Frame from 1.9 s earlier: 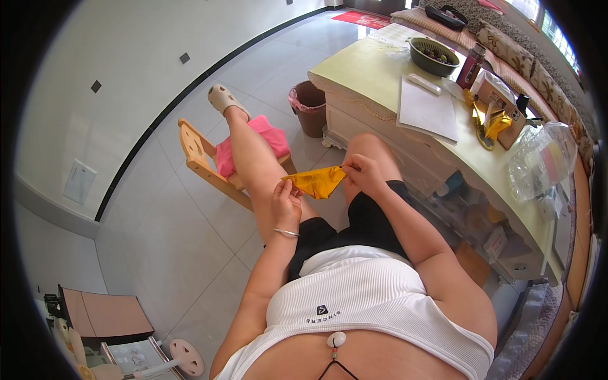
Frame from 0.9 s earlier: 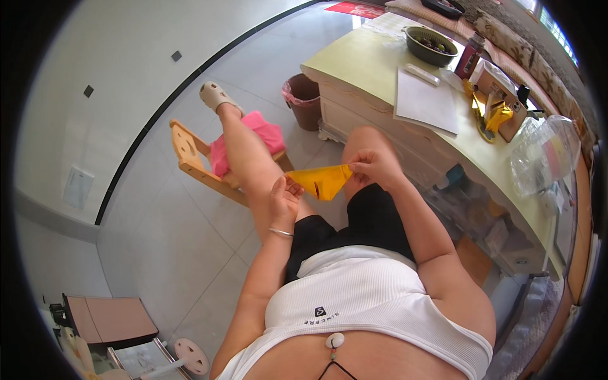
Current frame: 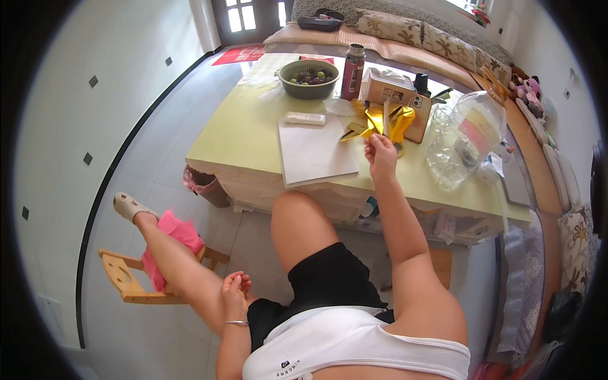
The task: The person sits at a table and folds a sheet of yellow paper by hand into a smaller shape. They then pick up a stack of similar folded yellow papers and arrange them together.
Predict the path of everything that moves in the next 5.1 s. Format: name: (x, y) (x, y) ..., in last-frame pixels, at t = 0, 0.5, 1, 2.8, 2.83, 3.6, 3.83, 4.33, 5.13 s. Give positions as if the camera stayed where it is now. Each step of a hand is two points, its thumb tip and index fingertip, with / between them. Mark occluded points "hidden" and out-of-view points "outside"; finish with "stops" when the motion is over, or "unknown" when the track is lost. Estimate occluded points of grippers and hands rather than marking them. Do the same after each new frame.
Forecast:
single folded gold paper: (357, 132) (345, 136) stops
left hand: (237, 275)/(240, 273) (246, 240)/(249, 237) (320, 171)/(323, 168) (371, 128)/(368, 120) (372, 128)/(369, 120) (371, 123)/(371, 123) (368, 120)/(373, 123) (368, 115)/(374, 120) (359, 109)/(359, 112)
right hand: (373, 135)/(372, 135) (397, 134)/(401, 136) (393, 119)/(397, 114) (394, 129)/(392, 120) (392, 130)/(392, 120) (387, 126)/(395, 121) (386, 126)/(387, 126) (388, 119)/(387, 118) (391, 124)/(391, 118)

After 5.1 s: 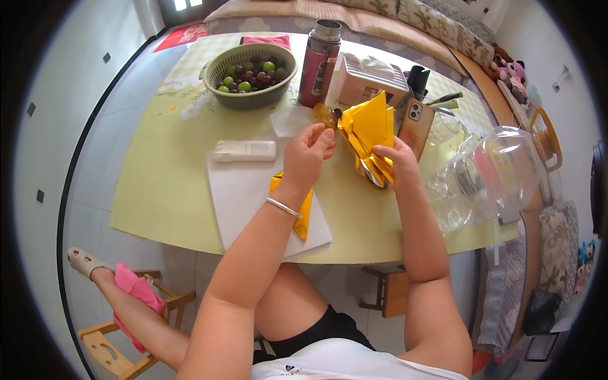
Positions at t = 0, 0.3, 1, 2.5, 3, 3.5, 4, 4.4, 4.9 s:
stack of folded gold papers: (370, 136) (354, 139) (369, 133) (368, 132) (333, 145) (335, 142) (326, 133) (335, 130) (339, 137)
left hand: (329, 129)/(328, 127) (327, 125)/(323, 118) (339, 149)/(337, 124) (351, 152)/(341, 113) (320, 146)/(332, 128) (318, 143)/(326, 130) (319, 142)/(320, 129) (314, 138)/(325, 131) (305, 128)/(327, 123)
right hand: (375, 146)/(375, 133) (362, 158)/(361, 131) (357, 160)/(357, 141) (362, 154)/(357, 134) (357, 159)/(366, 126) (353, 168)/(363, 147) (338, 184)/(338, 161) (328, 196)/(319, 174) (329, 201)/(316, 180)

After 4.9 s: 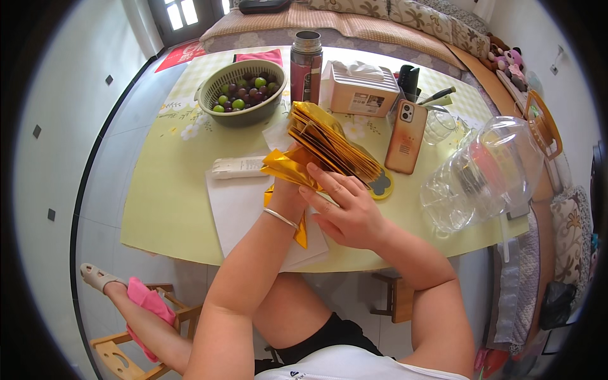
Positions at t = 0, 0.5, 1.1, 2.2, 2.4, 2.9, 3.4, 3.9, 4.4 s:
stack of folded gold papers: (328, 147) (327, 144) (321, 144) (339, 150) (340, 150) (336, 146) (334, 146) (343, 144) (352, 148)
left hand: (295, 141)/(317, 134) (296, 144)/(310, 132) (287, 144)/(306, 132) (312, 147)/(325, 142) (313, 148)/(326, 142) (310, 149)/(320, 141) (321, 160)/(331, 139) (324, 159)/(333, 140) (320, 147)/(336, 138)
right hand: (321, 211)/(305, 191) (337, 187)/(334, 165) (331, 194)/(335, 176) (325, 190)/(327, 171) (327, 189)/(333, 173) (330, 187)/(327, 171) (347, 171)/(357, 154) (352, 166)/(362, 157) (364, 156)/(369, 148)

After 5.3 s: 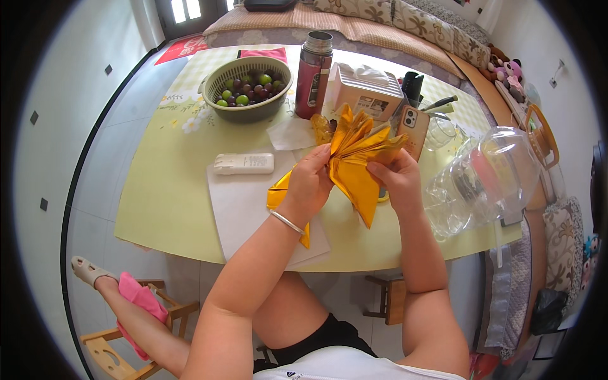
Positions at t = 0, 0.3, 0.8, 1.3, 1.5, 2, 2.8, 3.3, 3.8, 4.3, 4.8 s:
single folded gold paper: (278, 195) (278, 195) (278, 195) (278, 195) (278, 195) (278, 195) (278, 195) (278, 195) (278, 195) (301, 222) (305, 213)
stack of folded gold papers: (359, 158) (360, 162) (362, 161) (368, 155) (366, 155) (363, 163) (363, 173) (362, 176) (307, 130) (300, 128) (282, 119)
left hand: (326, 146)/(342, 143) (333, 149)/(343, 145) (356, 172)/(355, 157) (348, 169)/(341, 144) (345, 168)/(339, 147) (344, 168)/(346, 158) (342, 173)/(351, 169) (340, 174)/(350, 168) (293, 141)/(303, 124) (285, 139)/(295, 121) (272, 138)/(276, 122)
right hand: (370, 164)/(373, 154) (372, 170)/(373, 157) (368, 167)/(375, 145) (362, 165)/(358, 149) (355, 165)/(352, 150) (376, 154)/(364, 145) (385, 145)/(359, 136) (377, 149)/(357, 138) (368, 146)/(340, 159) (323, 205)/(304, 199) (333, 201)/(322, 197)

